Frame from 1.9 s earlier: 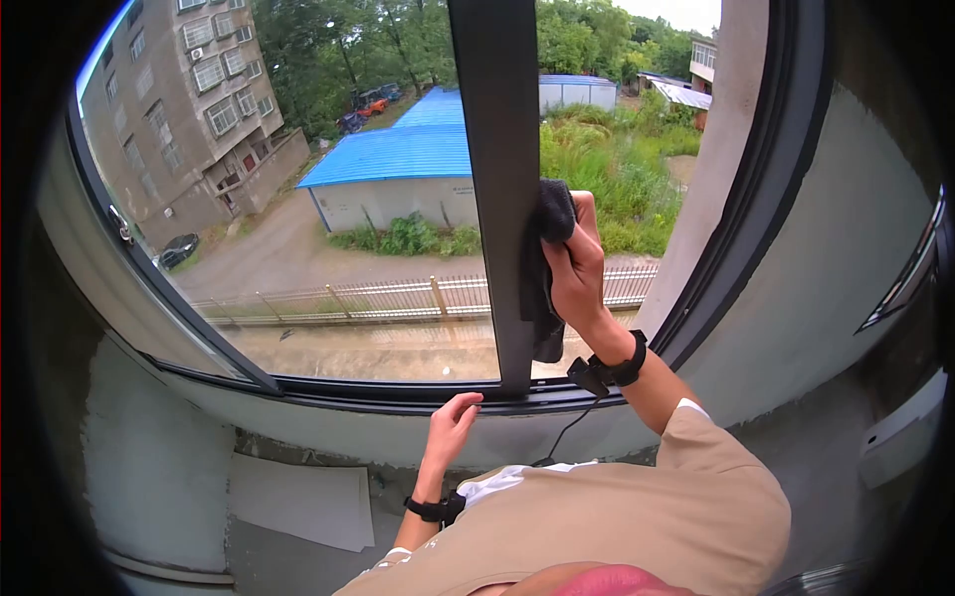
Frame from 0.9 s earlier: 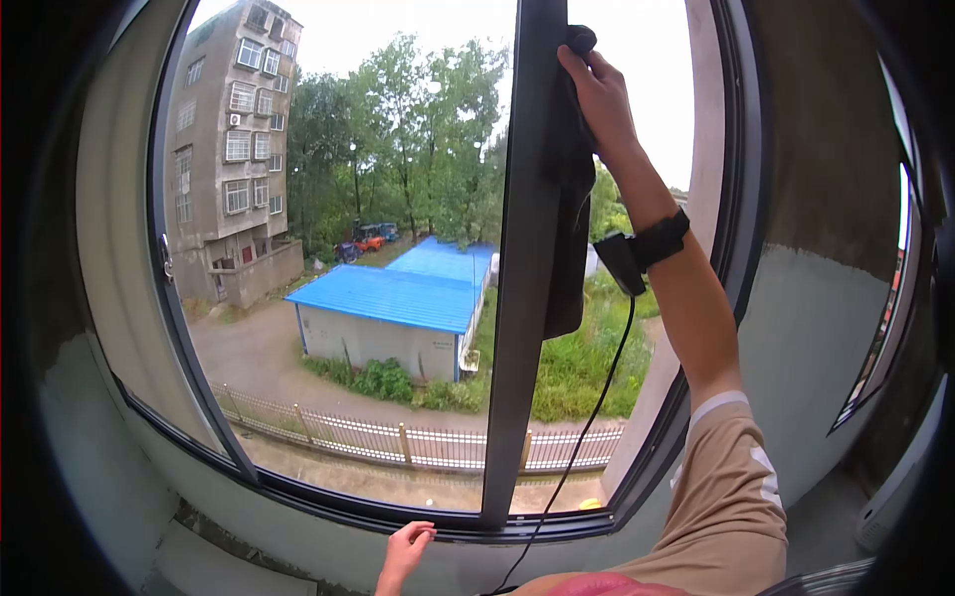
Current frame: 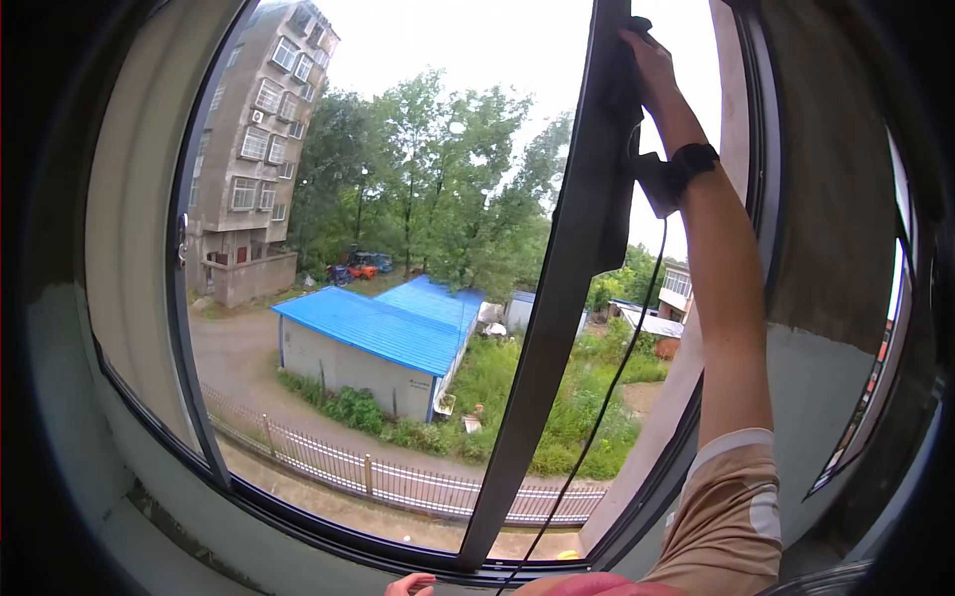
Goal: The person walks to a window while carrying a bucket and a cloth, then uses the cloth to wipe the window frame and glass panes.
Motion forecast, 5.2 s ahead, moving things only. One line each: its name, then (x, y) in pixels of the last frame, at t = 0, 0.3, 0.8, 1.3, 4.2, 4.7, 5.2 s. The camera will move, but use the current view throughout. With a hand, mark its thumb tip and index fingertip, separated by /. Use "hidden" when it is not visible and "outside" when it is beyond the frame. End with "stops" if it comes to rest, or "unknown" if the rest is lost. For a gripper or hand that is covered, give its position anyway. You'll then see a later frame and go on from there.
dark cleaning cloth: (622, 134) (629, 142) (660, 145) (699, 145) hidden hidden (505, 280)
dark-framed sliding window pane: (388, 246) (388, 246) (387, 256) (396, 252) (408, 282) stops
left hand: (430, 587)/(430, 576) (422, 580)/(419, 568) (399, 566)/(379, 536) (433, 554)/(409, 511) unknown
right hand: (621, 31)/(616, 28) (629, 34)/(622, 33) (653, 44)/(647, 43) (689, 64)/(696, 61) unknown

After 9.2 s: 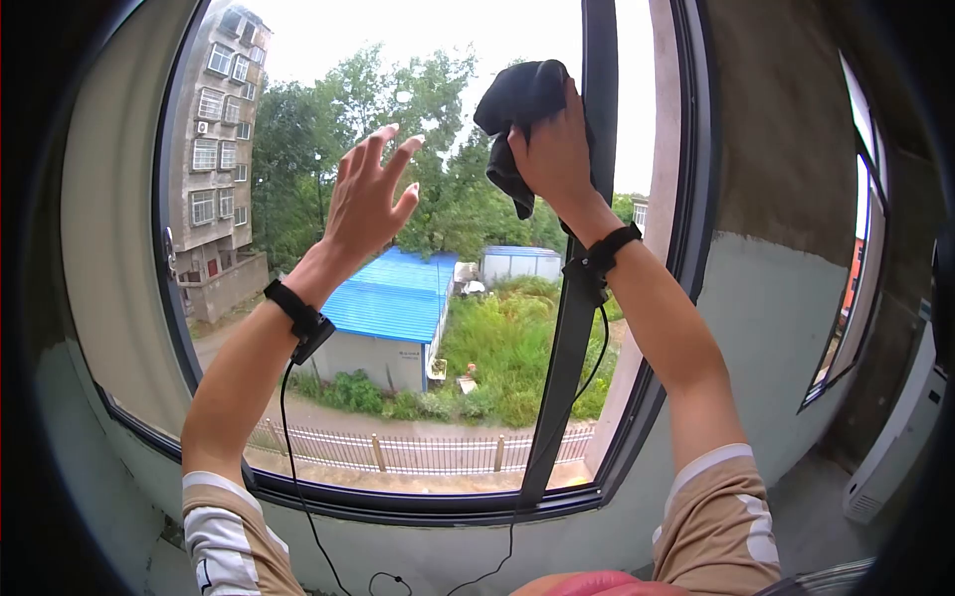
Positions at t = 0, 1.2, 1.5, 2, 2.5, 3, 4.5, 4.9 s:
dark cleaning cloth: (522, 116) (549, 114) (580, 133) (607, 125) (623, 105) (617, 87) outside (412, 35)
dark-framed sliding window pane: (380, 246) (380, 246) (393, 258) (404, 269) (425, 236) (411, 225) stops
left hand: (410, 184)/(417, 135) (462, 252)/(445, 187) unknown
right hand: (514, 128)/(531, 106) (547, 131)/(557, 112) (577, 103)/(571, 88) (580, 126)/(588, 99) (612, 100)/(621, 84) (595, 82)/(608, 56) outside (418, 57)/(424, 42)

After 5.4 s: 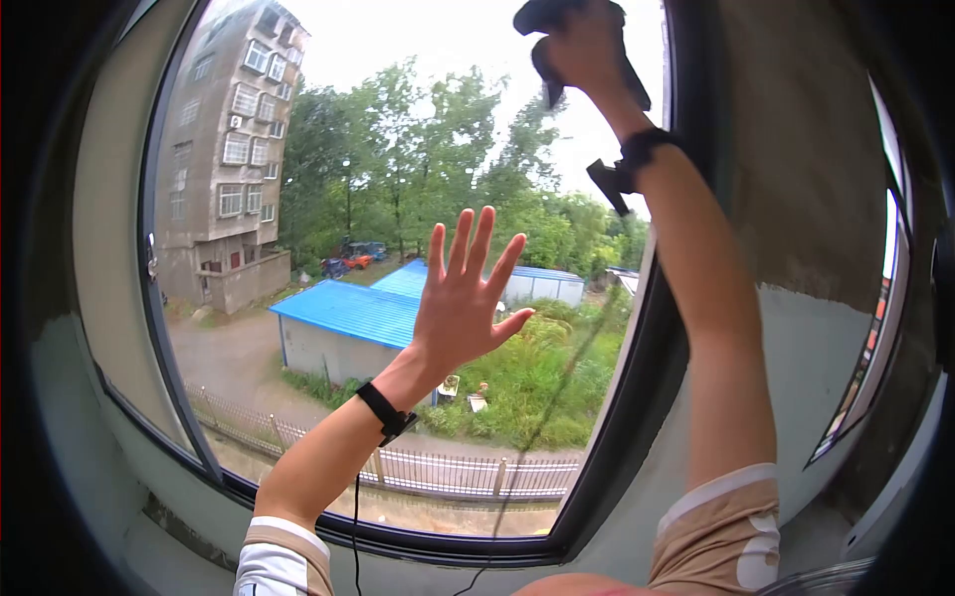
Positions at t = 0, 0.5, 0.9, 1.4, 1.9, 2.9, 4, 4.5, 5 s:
dark cleaning cloth: (579, 37) (639, 49) (637, 42) outside outside outside (642, 46) (660, 27) (674, 31)
left hand: (530, 310)/(521, 234) (513, 311)/(505, 242) (281, 353)/(258, 301) (308, 381)/(289, 330) (301, 379)/(289, 333) (294, 374)/(277, 326) (291, 370)/(271, 321) (290, 373)/(271, 325) (292, 377)/(275, 330)
right hand: (557, 30)/(558, 21) (611, 44)/(618, 33) (611, 26)/(622, 18) outside outside outside (624, 17)/(631, 18) outside (651, 16)/(646, 6)

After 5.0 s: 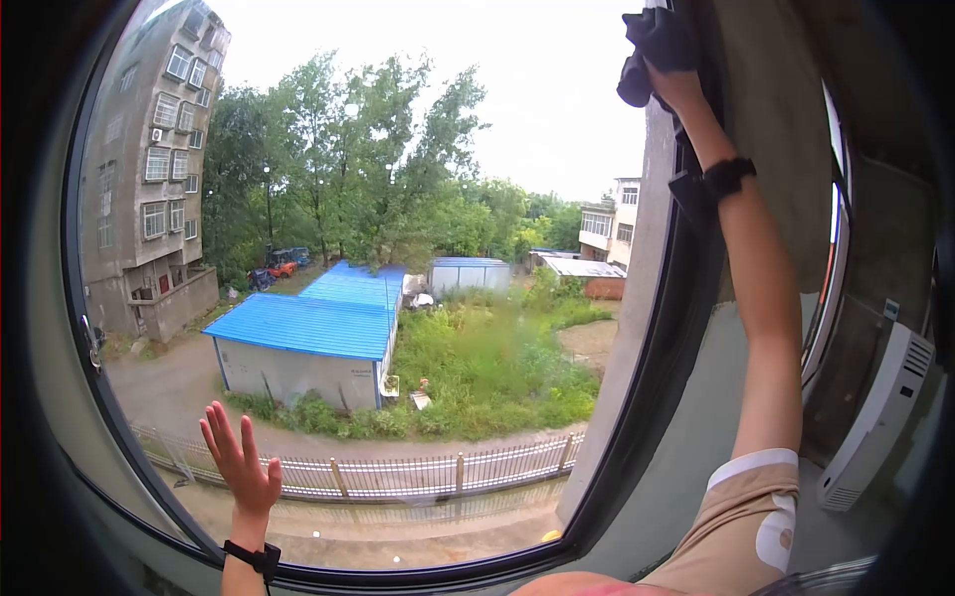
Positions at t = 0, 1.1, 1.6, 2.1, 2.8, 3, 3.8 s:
dark cleaning cloth: (657, 51) (657, 13) outside (204, 50) (619, 59) (532, 35) (235, 52)
left hand: (274, 460)/(243, 415) (277, 459)/(246, 413) (289, 454)/(264, 411) (278, 451)/(252, 407) stops
right hand: (635, 32)/(630, 21) outside outside (205, 23)/outside (589, 27)/(599, 22) (491, 6)/outside (198, 31)/(209, 30)

